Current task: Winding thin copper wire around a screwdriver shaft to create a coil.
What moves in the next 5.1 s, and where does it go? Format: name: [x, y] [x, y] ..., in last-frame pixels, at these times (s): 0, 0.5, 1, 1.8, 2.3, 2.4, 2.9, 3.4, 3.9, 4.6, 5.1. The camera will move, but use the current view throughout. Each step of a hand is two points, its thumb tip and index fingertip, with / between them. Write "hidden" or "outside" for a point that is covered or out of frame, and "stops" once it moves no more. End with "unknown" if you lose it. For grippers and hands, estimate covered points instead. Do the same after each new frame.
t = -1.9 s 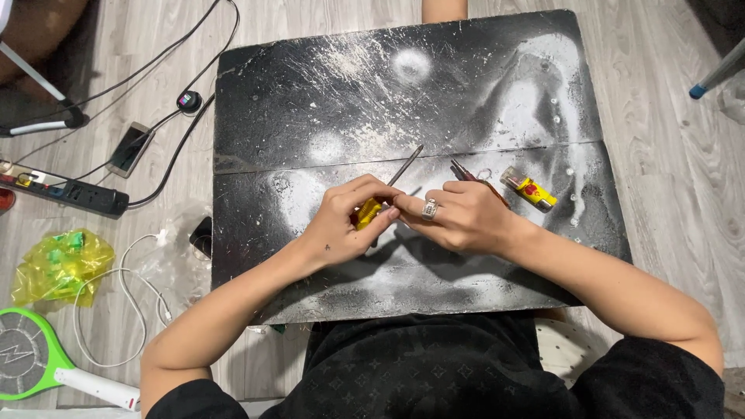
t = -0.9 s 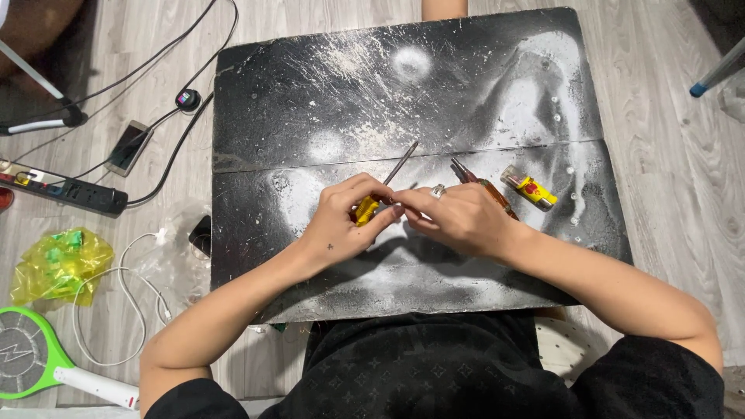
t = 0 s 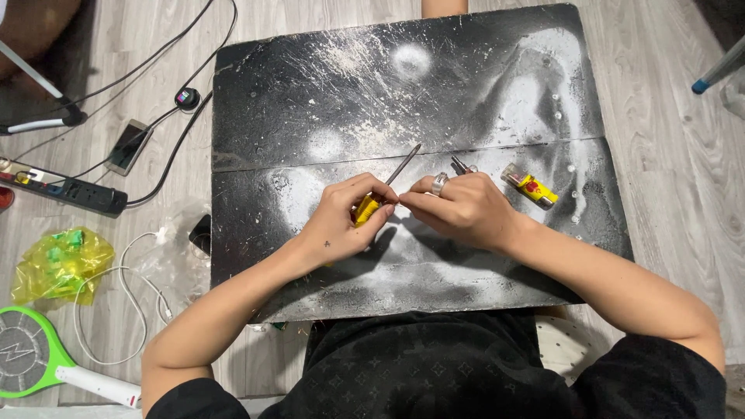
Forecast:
left hand: [390, 206]/[395, 201] [380, 198]/[394, 200] [388, 202]/[396, 203] [403, 220]/[394, 206] [398, 216]/[392, 207] [394, 213]/[392, 208] [388, 204]/[393, 202] [384, 207]/[397, 207] [393, 207]/[397, 200] [387, 200]/[390, 195] [391, 210]/[394, 212]
right hand: [420, 196]/[417, 202] [411, 208]/[410, 206] [411, 211]/[409, 211] [410, 214]/[412, 213] [411, 217]/[413, 216] [411, 215]/[413, 211] [408, 206]/[409, 207] [411, 207]/[412, 211] [408, 203]/[407, 200] [416, 202]/[412, 199] [416, 204]/[415, 205]

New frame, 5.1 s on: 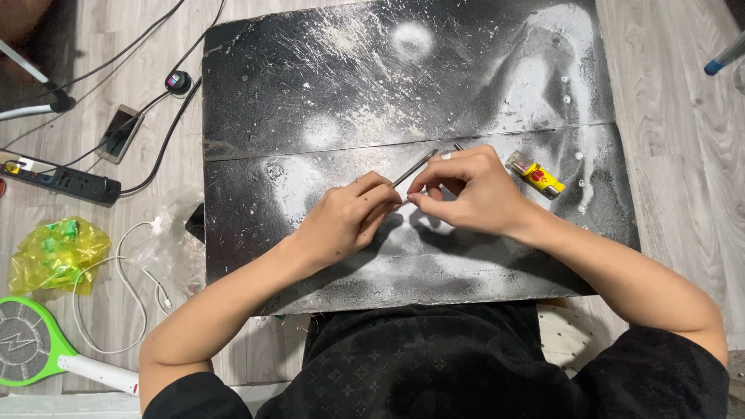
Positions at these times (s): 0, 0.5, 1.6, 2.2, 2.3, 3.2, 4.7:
yellow-handled screwdriver: [390, 187] [396, 191] [387, 179] [381, 179] [376, 173] [359, 161] [381, 182]
thin copper wire: [405, 201] hidden [400, 192] hidden hidden [410, 172] [413, 178]
left hand: [390, 200]/[394, 202] [393, 206]/[401, 209] [384, 194]/[394, 189] [385, 194]/[389, 190] [383, 185]/[385, 183] [384, 178]/[369, 177] [390, 191]/[398, 195]
right hand: [416, 194]/[415, 195] [417, 208]/[417, 210] [418, 187]/[412, 191] [425, 171]/[422, 173] [428, 162]/[424, 162] [422, 177]/[418, 184] [426, 173]/[428, 171]

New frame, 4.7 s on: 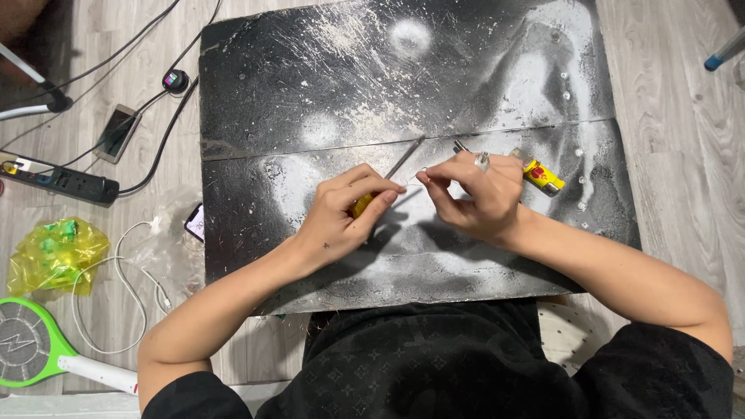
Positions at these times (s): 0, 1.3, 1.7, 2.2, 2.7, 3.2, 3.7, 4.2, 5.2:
yellow-handled screwdriver: [382, 182] [368, 170] [364, 172] [370, 179] [373, 177] [366, 174] [376, 182] [364, 172] [360, 181]
thin copper wire: [413, 178] [398, 185] [396, 189] [393, 194] [398, 199] [401, 197] hidden hidden [393, 187]
left hand: [391, 191]/[398, 195] [384, 183]/[399, 179] [375, 186]/[399, 187] [379, 193]/[400, 193] [388, 200]/[399, 197] [396, 200]/[398, 194] [397, 212]/[397, 211] [392, 204]/[390, 200] [389, 197]/[391, 196]
right hand: [426, 172]/[428, 170] [408, 186]/[407, 188] [408, 188]/[407, 192] [405, 191]/[397, 184] [406, 191]/[404, 194] [407, 194]/[411, 189] [404, 204]/[400, 206] [408, 204]/[420, 183] [405, 200]/[399, 203]

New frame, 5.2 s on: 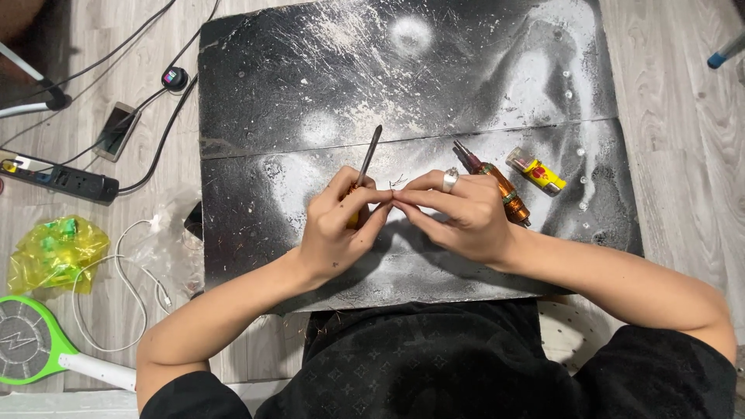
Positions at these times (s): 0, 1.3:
yellow-handled screwdriver: [360, 182] [345, 163]
left hand: [389, 197]/[391, 196] [378, 176]/[382, 177]

